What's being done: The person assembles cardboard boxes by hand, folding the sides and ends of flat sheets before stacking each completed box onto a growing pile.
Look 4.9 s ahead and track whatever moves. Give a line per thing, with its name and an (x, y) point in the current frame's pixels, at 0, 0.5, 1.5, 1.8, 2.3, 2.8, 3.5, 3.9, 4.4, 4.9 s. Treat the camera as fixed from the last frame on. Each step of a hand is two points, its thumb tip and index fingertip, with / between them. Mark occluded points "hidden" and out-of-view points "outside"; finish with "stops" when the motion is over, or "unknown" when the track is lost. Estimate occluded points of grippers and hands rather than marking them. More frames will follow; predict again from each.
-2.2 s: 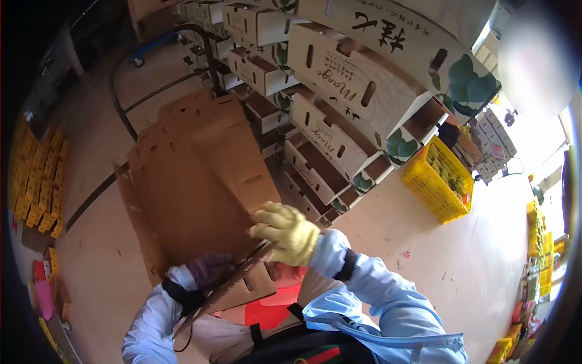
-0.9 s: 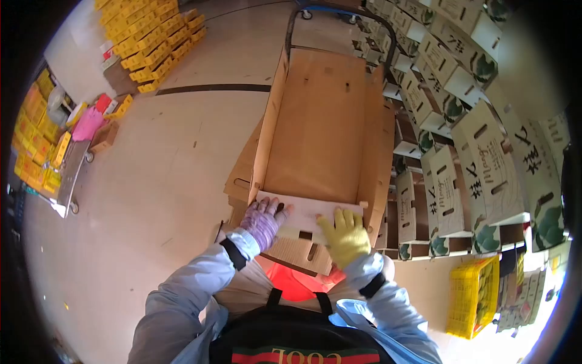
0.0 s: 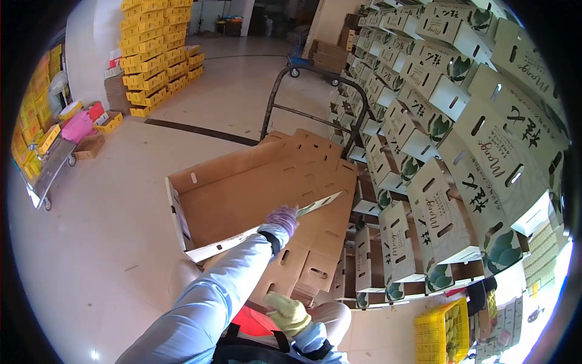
white and brown cardboard mango box: (244, 200) (259, 221) (274, 208) (277, 205) (285, 208) (267, 213) (273, 200) (281, 202) (285, 213) (279, 213)
left hand: (299, 223)/(293, 205) (225, 287)/(233, 276) (282, 262)/(286, 239) (292, 251)/(291, 246) (289, 262)/(287, 260) (209, 254)/(204, 242) (234, 231)/(220, 213) (239, 264)/(247, 243) (236, 266)/(241, 252) (237, 263)/(231, 251)
right hand: (268, 312)/(267, 299) (353, 253)/(369, 237) (309, 258)/(313, 247) (320, 285)/(333, 269) (320, 272)/(333, 246) (300, 259)/(317, 246) (285, 266)/(292, 234) (276, 284)/(274, 258) (283, 285)/(283, 272) (303, 285)/(310, 271)

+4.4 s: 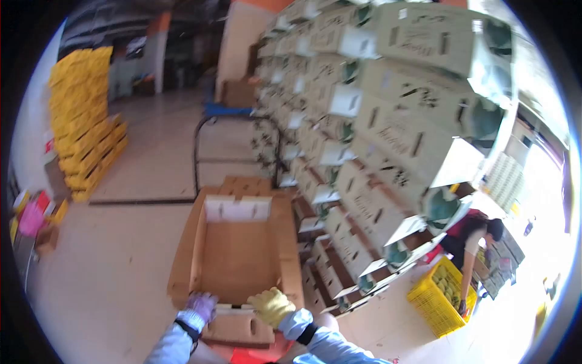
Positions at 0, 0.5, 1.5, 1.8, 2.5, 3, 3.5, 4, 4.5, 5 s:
white and brown cardboard mango box: (236, 255) (231, 257) (204, 44) outside outside outside hidden hidden hidden hidden
white and brown cardboard mango box (second blank): (284, 250) (284, 250) (284, 250) (284, 250) (284, 250) (284, 250) (284, 250) (234, 242) (238, 252) (239, 253)
left hand: (215, 314)/(214, 301) (214, 311)/(205, 302) (111, 178)/(101, 162) (184, 24)/outside (123, 174)/(128, 171) (145, 249)/(147, 239) (160, 289)/(155, 284) (182, 273)/(171, 271) (202, 306)/(207, 290) (235, 300)/(230, 288)
right hand: (259, 314)/(255, 304) (275, 308)/(275, 295) (274, 182)/(263, 115) outside unknown

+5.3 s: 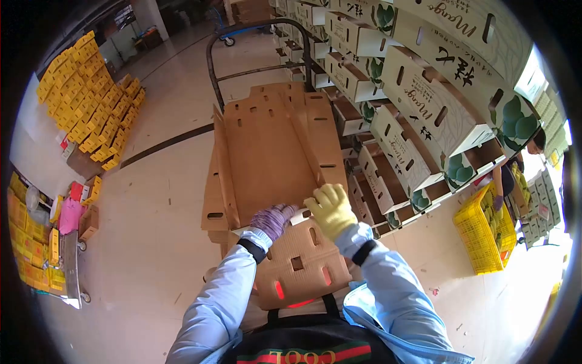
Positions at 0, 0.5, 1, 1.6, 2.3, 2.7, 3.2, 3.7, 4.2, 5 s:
white and brown cardboard mango box (second blank): (271, 173) (272, 175) (259, 195) (265, 165) (262, 158) (225, 190) (257, 189) (272, 178) (266, 180) (263, 178)
left hand: (292, 220)/(292, 207) (292, 231)/(295, 225) (200, 263)/(208, 254) (242, 223)/(235, 204) (259, 273)/(259, 246) (275, 201)/(257, 178) (274, 251)/(264, 241) (277, 245)/(268, 239) (263, 235)/(250, 213) (283, 219)/(281, 215)
right hand: (317, 215)/(316, 202) (341, 247)/(335, 215) (309, 229)/(315, 207) (298, 225)/(296, 193) (299, 261)/(287, 248) (269, 295)/(257, 278) (351, 241)/(352, 228) (347, 185)/(345, 171) (330, 226)/(318, 211) (341, 267)/(341, 228)

